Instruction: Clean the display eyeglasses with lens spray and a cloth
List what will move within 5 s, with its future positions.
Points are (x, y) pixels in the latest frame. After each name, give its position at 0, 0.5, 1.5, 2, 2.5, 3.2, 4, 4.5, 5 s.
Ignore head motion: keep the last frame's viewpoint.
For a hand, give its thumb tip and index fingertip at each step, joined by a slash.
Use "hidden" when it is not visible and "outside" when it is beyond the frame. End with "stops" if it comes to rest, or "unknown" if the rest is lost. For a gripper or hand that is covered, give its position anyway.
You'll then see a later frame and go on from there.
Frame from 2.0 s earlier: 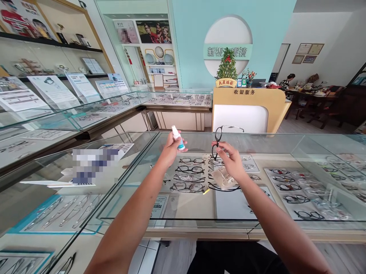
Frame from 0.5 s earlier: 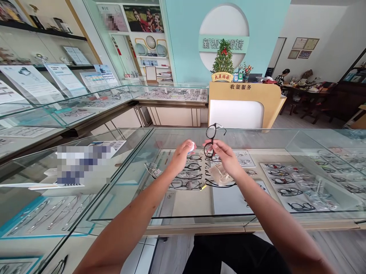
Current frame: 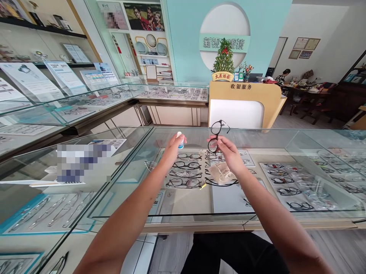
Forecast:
small white spray bottle with blue label: (180, 141) (166, 139) (169, 146) stops
black round-frame eyeglasses: (216, 136) (220, 133) (221, 132) (221, 133) (220, 134) (208, 143) stops
beige cleaning cloth: (221, 173) (221, 173) (221, 173) (221, 172) (217, 166) (200, 156) (202, 154) stops
left hand: (183, 136)/(184, 142) (172, 144)/(170, 141) (212, 166)/(211, 166) (214, 166)/(211, 167) (210, 152)/(209, 155) (201, 143)/(200, 143) (203, 146)/(206, 145) (204, 149)/(206, 146) (206, 150)/(207, 158)
right hand: (217, 139)/(210, 139) (222, 137)/(214, 136) (223, 135)/(215, 134) (222, 136)/(215, 136) (222, 136)/(214, 138) (210, 146)/(201, 146) (208, 149)/(200, 147) stops

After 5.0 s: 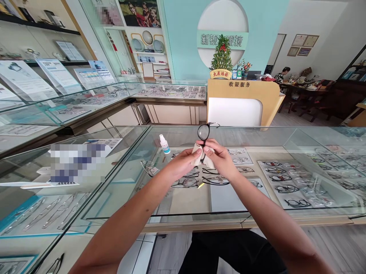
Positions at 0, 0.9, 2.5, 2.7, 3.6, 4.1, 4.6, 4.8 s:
black round-frame eyeglasses: (204, 142) (203, 144) (202, 145) (202, 146) (204, 145) (206, 144) (199, 154) (202, 153)
beige cleaning cloth: (198, 155) hidden (197, 160) (196, 161) (200, 160) (191, 141) (194, 146) (194, 145)
right hand: (204, 148)/(197, 146) (202, 147)/(196, 149) (204, 149)/(200, 154) (203, 150)/(199, 154) (203, 147)/(203, 150) (207, 145)/(206, 147) (199, 154)/(196, 157) (202, 150)/(199, 156)

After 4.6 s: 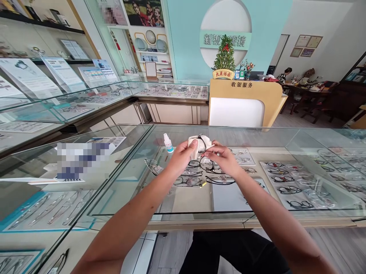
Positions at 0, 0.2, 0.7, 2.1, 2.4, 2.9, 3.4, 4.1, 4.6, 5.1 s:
black round-frame eyeglasses: (204, 153) (206, 152) (202, 152) (202, 154) (203, 152) (210, 146) (222, 103) (225, 119) (212, 93) (204, 83)
beige cleaning cloth: (198, 145) (199, 144) (198, 147) (198, 145) (201, 143) (189, 138) (167, 117) (184, 120) (172, 113) (173, 117)
left hand: (199, 140)/(201, 145) (201, 143)/(202, 145) (206, 146)/(200, 149) (196, 139)/(196, 149) (205, 148)/(203, 146) (189, 134)/(189, 134) (182, 97)/(172, 109) (215, 129)/(207, 92) (198, 104)/(179, 73) (192, 101)/(162, 67)
right hand: (203, 153)/(200, 156) (207, 149)/(203, 155) (202, 155)/(197, 162) (204, 151)/(201, 159) (205, 151)/(202, 158) (214, 143)/(212, 150) (228, 95)/(225, 111) (225, 107)/(229, 127) (236, 108)/(248, 77) (219, 105)/(242, 71)

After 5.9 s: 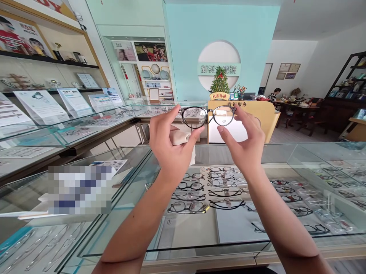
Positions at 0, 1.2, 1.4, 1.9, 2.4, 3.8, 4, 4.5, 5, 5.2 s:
beige cleaning cloth: (181, 139) (182, 139) (183, 141) (186, 142) (183, 139) (185, 142) (184, 142) (184, 141) (188, 143) (187, 142)
right hand: (220, 128)/(230, 105) (218, 128)/(227, 108) (219, 127)/(230, 107) (222, 127)/(233, 104) (221, 127)/(233, 105) (221, 129)/(235, 107) (222, 129)/(233, 110) (225, 129)/(234, 106) (235, 124)/(234, 106) (241, 120)/(233, 109)

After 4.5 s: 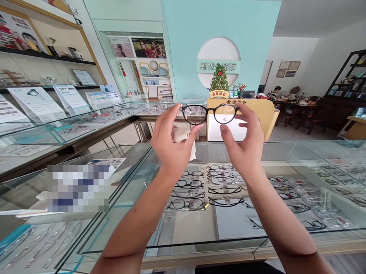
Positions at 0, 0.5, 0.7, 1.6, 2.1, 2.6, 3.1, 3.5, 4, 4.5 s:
black round-frame eyeglasses: (210, 113) (206, 111) (208, 112) (213, 115) (214, 115) (216, 117) (222, 124) (223, 125) (223, 128) (224, 132)
beige cleaning cloth: (183, 139) (187, 141) (186, 140) (188, 142) (190, 143) (190, 143) (194, 139) (194, 140) (194, 147) (194, 150)
left hand: (200, 126)/(179, 104) (198, 122)/(178, 101) (198, 124)/(177, 101) (203, 126)/(182, 104) (205, 128)/(185, 105) (205, 128)/(188, 106) (212, 132)/(203, 112) (212, 133)/(203, 113) (216, 138)/(202, 115) (218, 141)/(203, 117)
right hand: (224, 127)/(233, 103) (235, 122)/(233, 103) (241, 118)/(233, 106) (244, 112)/(237, 112) (246, 112)/(239, 111) (247, 114)/(241, 111) (227, 123)/(223, 123) (228, 124)/(223, 127) (227, 127)/(224, 129) (226, 128)/(224, 131)

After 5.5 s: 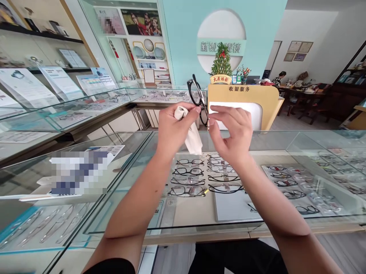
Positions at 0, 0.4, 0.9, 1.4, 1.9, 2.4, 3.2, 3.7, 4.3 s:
black round-frame eyeglasses: (200, 101) (202, 148) (196, 155) (194, 156) (193, 158) (193, 158) (193, 158) hidden hidden
beige cleaning cloth: (190, 133) (199, 145) (196, 150) (200, 143) (134, 212) (139, 203) (127, 205) stops
thin light-frame eyeglasses: hidden hidden hidden hidden (158, 184) (158, 184) (158, 176) (205, 147) (208, 147)
left hand: (200, 109)/(199, 112) (195, 151)/(193, 150) (193, 157)/(192, 154) (203, 146)/(200, 143) (159, 175)/(142, 181) (143, 178)/(140, 170) (158, 172)/(156, 175) (210, 146)/(201, 149) (206, 148)/(203, 150)
right hand: (210, 120)/(206, 120) (220, 113)/(229, 135) (219, 113)/(241, 140) (217, 120)/(237, 146) (234, 175)/(253, 185) (243, 186)/(259, 196) (245, 188)/(260, 198) (207, 153)/(209, 154) (213, 147)/(214, 153)

